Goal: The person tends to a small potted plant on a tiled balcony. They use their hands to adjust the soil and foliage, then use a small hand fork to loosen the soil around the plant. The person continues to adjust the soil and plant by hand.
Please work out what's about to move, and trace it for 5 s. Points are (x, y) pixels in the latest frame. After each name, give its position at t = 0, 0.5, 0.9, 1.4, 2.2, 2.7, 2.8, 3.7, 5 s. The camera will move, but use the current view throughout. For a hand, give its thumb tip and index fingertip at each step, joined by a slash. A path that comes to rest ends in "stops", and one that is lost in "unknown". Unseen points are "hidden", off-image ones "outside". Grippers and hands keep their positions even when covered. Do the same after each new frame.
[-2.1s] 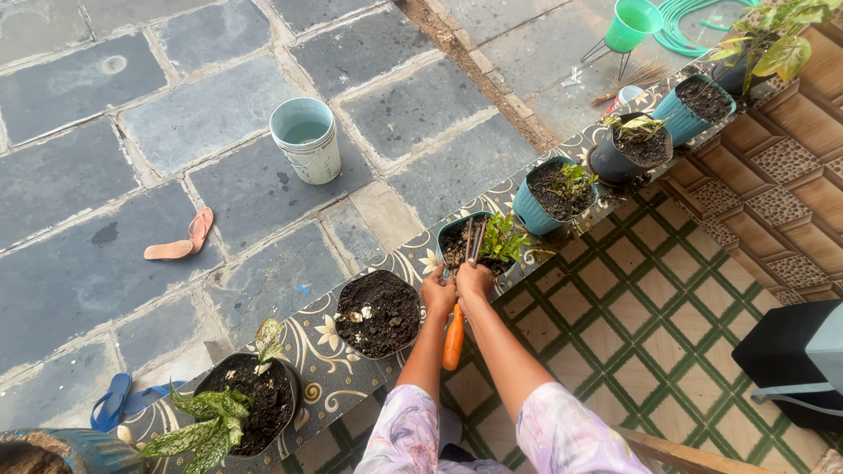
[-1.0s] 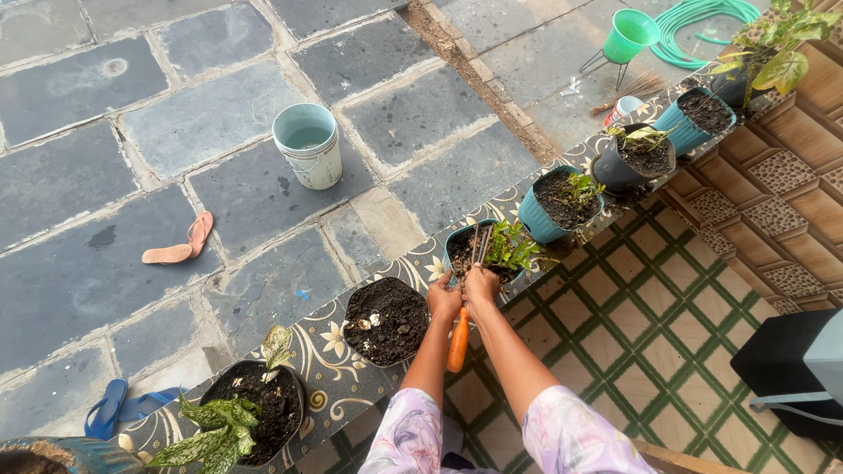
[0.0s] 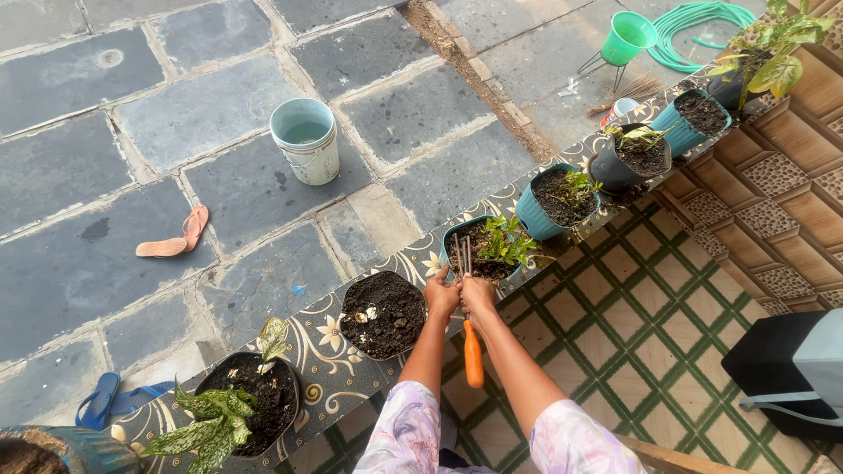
hand fork with orange handle: (468, 313) (493, 310) (492, 317) (478, 323) (465, 310) stops
small dark lump of soil: hidden hidden hidden hidden hidden hidden hidden (495, 215) (517, 224)
left hand: (459, 284)/(445, 265) (454, 281)/(442, 263) (452, 280)/(451, 280) (471, 273)/(474, 281) (465, 260)/(466, 269) (467, 259)/(468, 267) (467, 259)/(468, 267) (464, 261)/(465, 267) (471, 259)/(473, 267)
right hand: (466, 276)/(458, 287) (480, 277)/(479, 290) (481, 282)/(479, 293) (482, 297)/(483, 299) (486, 228)/(471, 225) (482, 230)/(472, 227) (483, 231)/(469, 228) (491, 219)/(483, 215) (526, 222)/(523, 220)

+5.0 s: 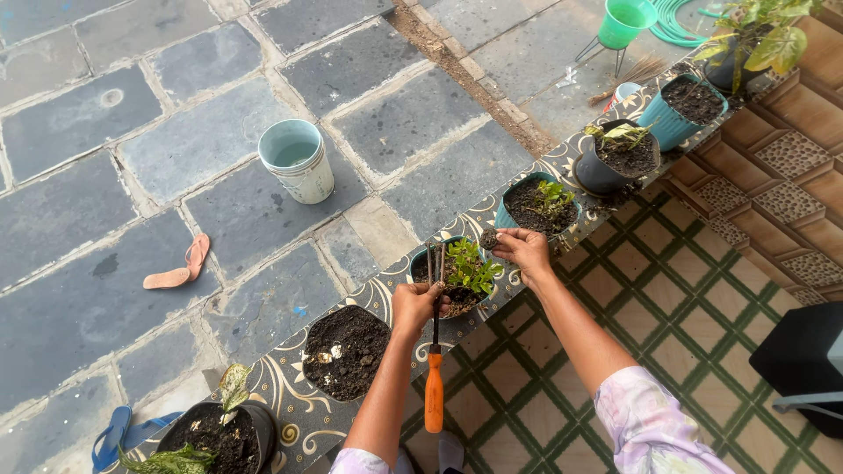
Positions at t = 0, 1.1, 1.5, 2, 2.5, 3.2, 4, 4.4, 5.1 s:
hand fork with orange handle: (436, 337) (508, 352) (493, 352) (493, 331) (530, 315) (505, 299) (504, 302) (505, 297) (500, 311)
small dark lump of soil: (489, 240) hidden hidden hidden (497, 266) stops
left hand: (438, 283)/(442, 290) (526, 300)/(526, 313) (504, 295)/(506, 303) (471, 278)/(470, 282) (474, 269)/(441, 233) (448, 265)/(444, 272) (433, 290)/(411, 251) (406, 275)/(405, 282) (400, 282)/(408, 289)
right hand: (500, 235)/(497, 233) (503, 263)/(502, 264) (513, 279)/(509, 278) (484, 325)/(477, 321) (522, 302)/(514, 309) (497, 290)/(494, 294) (497, 298)/(499, 300) (498, 293)/(499, 291) (494, 307)/(493, 314)

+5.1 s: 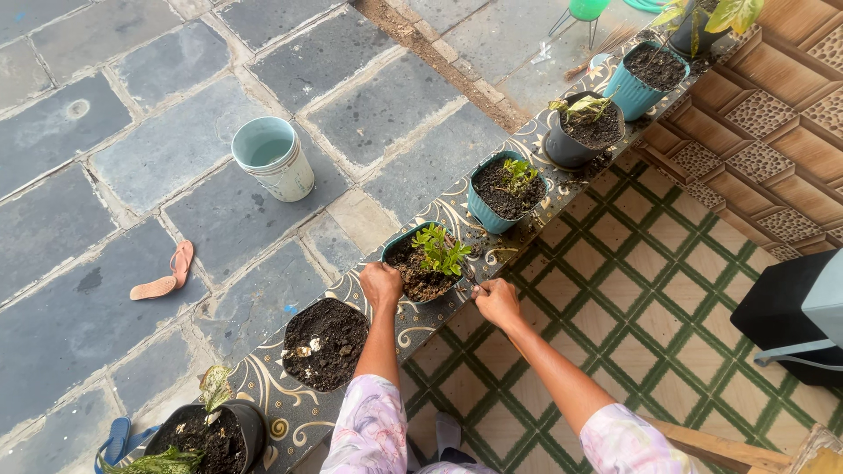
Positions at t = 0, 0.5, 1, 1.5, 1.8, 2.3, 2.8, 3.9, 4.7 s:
hand fork with orange handle: (482, 291) (479, 330) (460, 317) (463, 321) (440, 333) (443, 337) (444, 360) (425, 355) (425, 346)
left hand: (383, 270)/(391, 276) (383, 273)/(391, 276) (387, 271)/(392, 277) (387, 275)/(385, 276) (388, 275)/(384, 276) (389, 280)/(398, 287) (406, 289)/(411, 291) (423, 263)/(414, 247) (413, 265)/(407, 248)
right hand: (476, 288)/(476, 294) (468, 306)/(460, 317) (454, 298)/(444, 306) (456, 304)/(448, 311) (438, 316)/(427, 321) (440, 315)/(429, 318) (441, 340)/(431, 342) (420, 331)/(409, 333) (419, 323)/(407, 326)

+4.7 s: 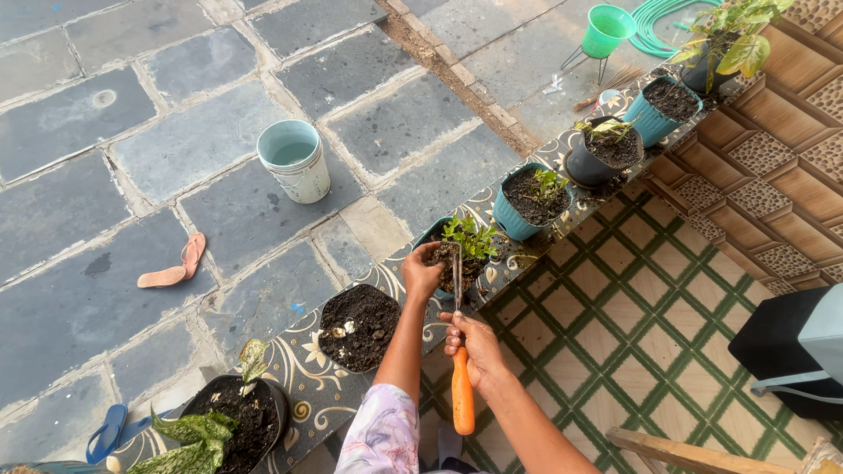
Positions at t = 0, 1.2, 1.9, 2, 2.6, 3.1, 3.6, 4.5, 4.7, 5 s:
hand fork with orange handle: (460, 336) (461, 328) (442, 298) (440, 292) (448, 296) (465, 315) stops
left hand: (444, 263)/(438, 247) (417, 263)/(418, 254) (428, 275)/(413, 267) (428, 276)/(410, 261) (423, 278)/(413, 260) (429, 279)/(414, 266) (429, 265)/(426, 245) (428, 253)/(431, 240) (429, 252)/(434, 231) (438, 250)/(437, 238)
right hand: (455, 314)/(442, 317) (454, 310)/(445, 315) (441, 289)/(441, 292) (440, 283)/(439, 285) (442, 282)/(440, 286) (457, 299)/(456, 294) (454, 303)/(460, 295) (452, 298)/(445, 292) stops

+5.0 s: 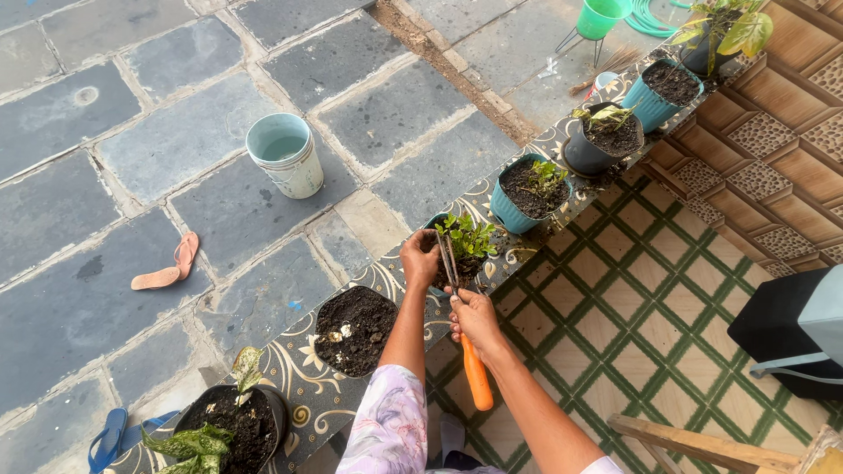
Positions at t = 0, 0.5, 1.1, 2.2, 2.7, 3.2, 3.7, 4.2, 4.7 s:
hand fork with orange handle: (462, 317) (462, 319) (467, 318) (453, 336) (570, 384) outside outside outside outside
left hand: (437, 247)/(435, 234) (431, 249)/(433, 236) (424, 248)/(426, 242) (430, 303)/(427, 294) (513, 319)/(513, 309) (815, 424)/(808, 419) outside outside outside
right hand: (451, 298)/(443, 292) (450, 297)/(442, 292) (455, 297)/(447, 289) (443, 315)/(442, 300) (539, 348)/(543, 332) (825, 459)/(831, 450) outside outside outside

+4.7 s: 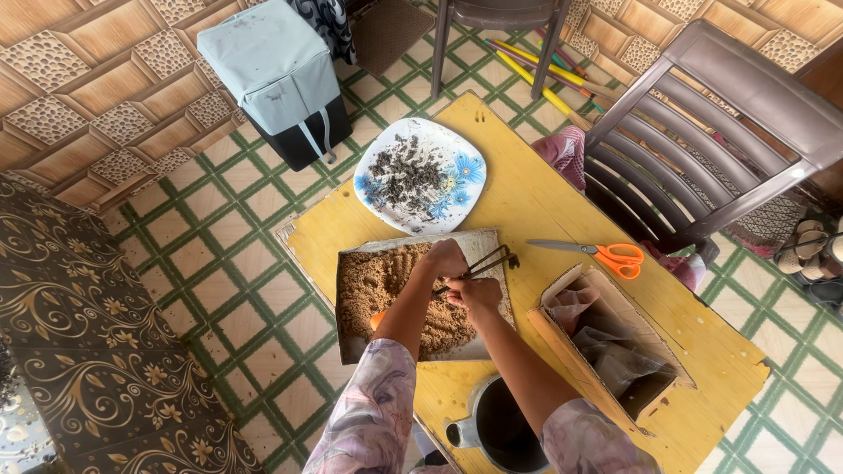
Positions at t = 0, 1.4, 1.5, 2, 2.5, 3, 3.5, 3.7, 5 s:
hand fork with orange handle: (445, 288) (454, 319) (454, 319) (454, 319) hidden hidden hidden hidden hidden
left hand: (457, 269)/(456, 270) (366, 263)/(366, 256) (316, 284)/(317, 275) outside outside outside outside outside outside
right hand: (449, 280)/(455, 286) (382, 261)/(380, 264) (336, 274)/(336, 276) outside outside outside outside outside outside

